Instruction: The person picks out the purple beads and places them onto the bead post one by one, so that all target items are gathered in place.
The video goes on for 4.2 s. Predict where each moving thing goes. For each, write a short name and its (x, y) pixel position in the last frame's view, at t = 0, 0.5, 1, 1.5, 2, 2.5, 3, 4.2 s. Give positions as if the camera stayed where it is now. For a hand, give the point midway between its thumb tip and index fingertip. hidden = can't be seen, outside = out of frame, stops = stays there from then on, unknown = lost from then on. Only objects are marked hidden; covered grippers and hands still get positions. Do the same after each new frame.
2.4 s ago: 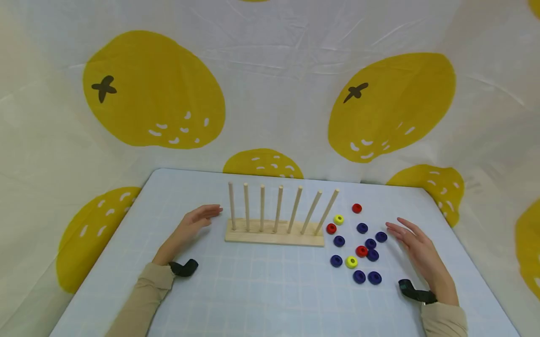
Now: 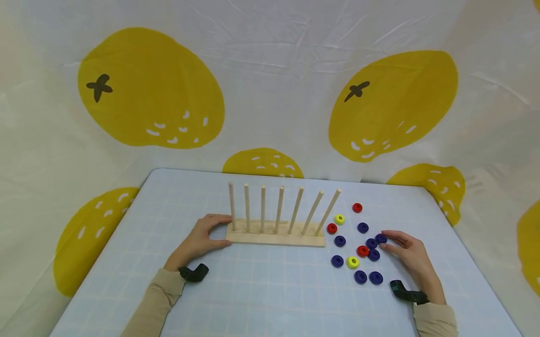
purple bead: (381, 239) (385, 232) (388, 222) (390, 209) (385, 196) (369, 183) (344, 167) (259, 155)
right hand: (384, 239) (387, 233) (391, 221) (392, 208) (387, 196) (370, 182) (344, 167) (257, 156)

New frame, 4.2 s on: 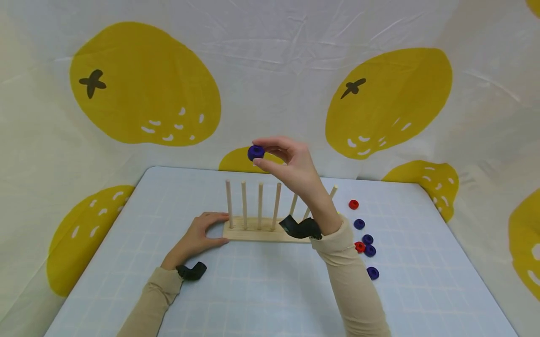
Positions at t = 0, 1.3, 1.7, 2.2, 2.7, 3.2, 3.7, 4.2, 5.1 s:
purple bead: (256, 153) (227, 177) (227, 180) (232, 225) stops
right hand: (254, 153) (225, 177) (225, 181) (225, 180) (227, 175) (237, 169) (260, 181) (282, 206) (347, 213)

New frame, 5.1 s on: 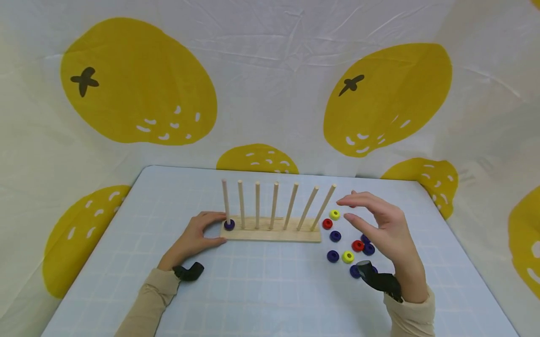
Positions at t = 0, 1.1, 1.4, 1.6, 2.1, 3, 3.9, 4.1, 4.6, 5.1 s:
purple bead: (358, 222) (358, 222) (358, 222) (358, 222) (358, 223) (360, 227) (360, 219) (361, 218) (360, 212) (361, 206)
right hand: (345, 213) (375, 207) (372, 213) (369, 217) (357, 224) (358, 227) (360, 218) (360, 216) (359, 211) (361, 204)

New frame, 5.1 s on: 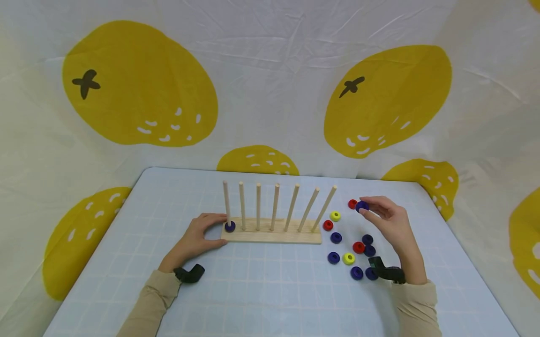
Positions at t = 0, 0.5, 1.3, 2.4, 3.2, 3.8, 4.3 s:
purple bead: (362, 207) (360, 200) (348, 181) (301, 158) (264, 156) (238, 162) (225, 179)
right hand: (362, 205) (361, 199) (349, 179) (301, 158) (262, 155) (236, 162) (221, 178)

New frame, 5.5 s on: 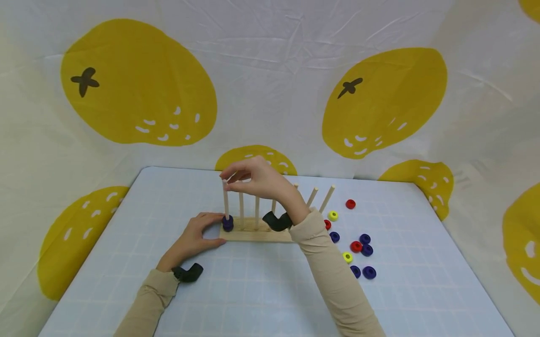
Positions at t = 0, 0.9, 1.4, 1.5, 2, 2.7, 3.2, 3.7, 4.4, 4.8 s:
right hand: (221, 185) (242, 170) (277, 182) (285, 184) (332, 190) (356, 195) (341, 211) (336, 234) (332, 240) (332, 239)

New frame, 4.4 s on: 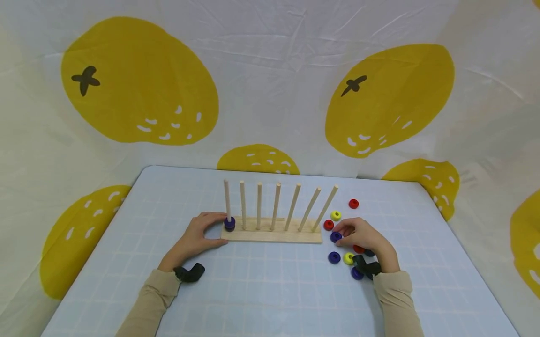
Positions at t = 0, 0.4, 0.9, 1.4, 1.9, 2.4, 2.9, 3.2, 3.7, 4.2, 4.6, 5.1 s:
purple bead: (336, 237) (336, 236) (337, 233) (339, 229) (341, 224) (342, 215) (340, 212) (342, 210) (346, 202) (350, 196) (350, 195) (337, 188)
right hand: (335, 240) (335, 239) (337, 237) (338, 233) (339, 227) (340, 216) (339, 215) (341, 211) (345, 202) (349, 195) (350, 194) (338, 189)

